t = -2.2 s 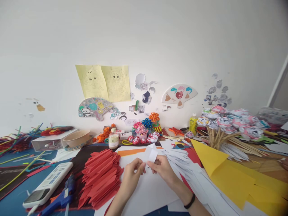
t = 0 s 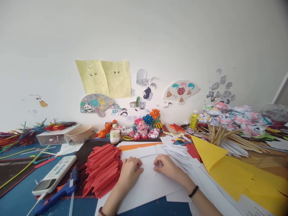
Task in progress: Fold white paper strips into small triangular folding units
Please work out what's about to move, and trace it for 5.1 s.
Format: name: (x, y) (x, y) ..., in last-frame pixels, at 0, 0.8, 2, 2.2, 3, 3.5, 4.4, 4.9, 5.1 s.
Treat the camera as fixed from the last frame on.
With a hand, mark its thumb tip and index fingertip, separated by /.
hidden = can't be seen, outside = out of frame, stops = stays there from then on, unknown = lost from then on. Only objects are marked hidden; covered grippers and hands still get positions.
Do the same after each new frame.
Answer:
white paper strip: (149, 166) (149, 169) (150, 170) (149, 170) (149, 172) (149, 172) (149, 172) (151, 176) (151, 171)
left hand: (142, 168)/(142, 168) (141, 167)/(143, 167) (144, 169)/(146, 168) (145, 169)/(145, 170) (146, 171)/(145, 172) (146, 171)/(145, 173) (141, 170)/(144, 168) (145, 168)/(145, 169) (145, 163)/(144, 159)
right hand: (157, 168)/(155, 167) (156, 168)/(153, 164) (156, 166)/(153, 169) (155, 165)/(154, 170) (154, 167)/(153, 170) (157, 169)/(153, 170) (166, 171)/(153, 168) (154, 171)/(153, 175) (154, 166)/(155, 172)

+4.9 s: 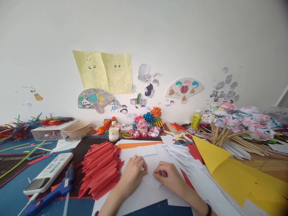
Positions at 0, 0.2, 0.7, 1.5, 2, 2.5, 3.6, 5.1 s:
white paper strip: (152, 178) (153, 174) (155, 164) (154, 175) stops
left hand: (145, 170)/(146, 171) (146, 165)/(146, 160) (153, 173)/(149, 179) (148, 175)/(151, 171) (147, 173)/(151, 172) (149, 172)/(152, 175) (153, 175)/(153, 176) (150, 175)/(151, 175)
right hand: (155, 173)/(154, 177) (156, 168)/(156, 174) (158, 166)/(156, 167) (159, 174)/(161, 172) (161, 174)/(158, 171) (161, 173)/(158, 173) (159, 173)/(157, 173) (162, 177)/(158, 174)

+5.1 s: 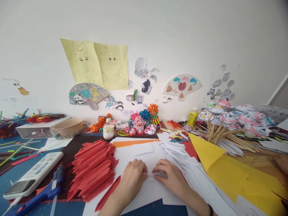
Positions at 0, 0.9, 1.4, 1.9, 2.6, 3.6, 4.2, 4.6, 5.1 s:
left hand: (145, 175)/(147, 174) (147, 175)/(145, 177) (147, 172)/(145, 176) (145, 176)/(143, 180) (145, 177)/(143, 179) (151, 180)/(148, 184) (149, 180)/(147, 185) (149, 175)/(148, 182) (146, 173)/(146, 178)
right hand: (157, 177)/(153, 174) (156, 174)/(156, 177) (156, 170)/(156, 175) (160, 174)/(156, 178) (158, 178)/(156, 179) (155, 179)/(158, 187) (155, 178)/(155, 185) (154, 178)/(153, 181) (156, 173)/(155, 174)

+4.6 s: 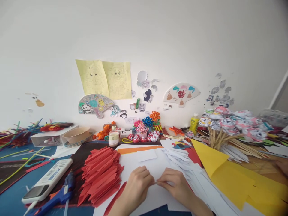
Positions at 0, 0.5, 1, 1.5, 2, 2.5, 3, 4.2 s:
white paper strip: (156, 182) (156, 178) (156, 173) (152, 162) (155, 161) (155, 163) (154, 165) (181, 158)
left hand: (153, 179)/(152, 185) (151, 177)/(151, 182) (150, 175)/(149, 180) (146, 167)/(148, 169) (155, 157)/(155, 166) (157, 161)/(157, 167) (157, 162)/(157, 168) (151, 159)/(152, 166)
right hand: (158, 181)/(158, 184) (160, 177)/(159, 178) (163, 170)/(161, 172) (158, 160)/(155, 160) (155, 151)/(154, 158) (155, 154)/(152, 157) (155, 154)/(154, 159) (183, 155)/(180, 159)

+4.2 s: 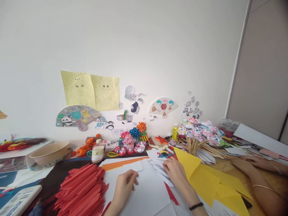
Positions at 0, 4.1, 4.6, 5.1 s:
white paper strip: (136, 167) (135, 174) (136, 161) (134, 165)
right hand: (166, 164)/(164, 167) (133, 167)/(138, 175) (134, 163)/(136, 171) (134, 162)/(134, 170)

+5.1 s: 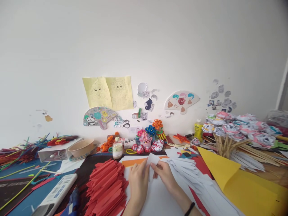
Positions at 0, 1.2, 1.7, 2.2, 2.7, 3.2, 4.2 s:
white paper strip: (152, 165) (153, 167) (153, 168) (152, 174) (151, 178) (151, 180) (153, 176)
left hand: (147, 165)/(147, 160) (152, 165)/(155, 166) (152, 166)/(153, 172) (150, 166)/(149, 165) (148, 164)/(149, 168) (147, 164)/(148, 171) (152, 167)/(150, 176)
right hand: (151, 162)/(153, 170) (155, 160)/(156, 169) (155, 161)/(155, 164) (154, 164)/(155, 172) (152, 166)/(153, 173) (152, 168)/(153, 173) (155, 164)/(156, 170)

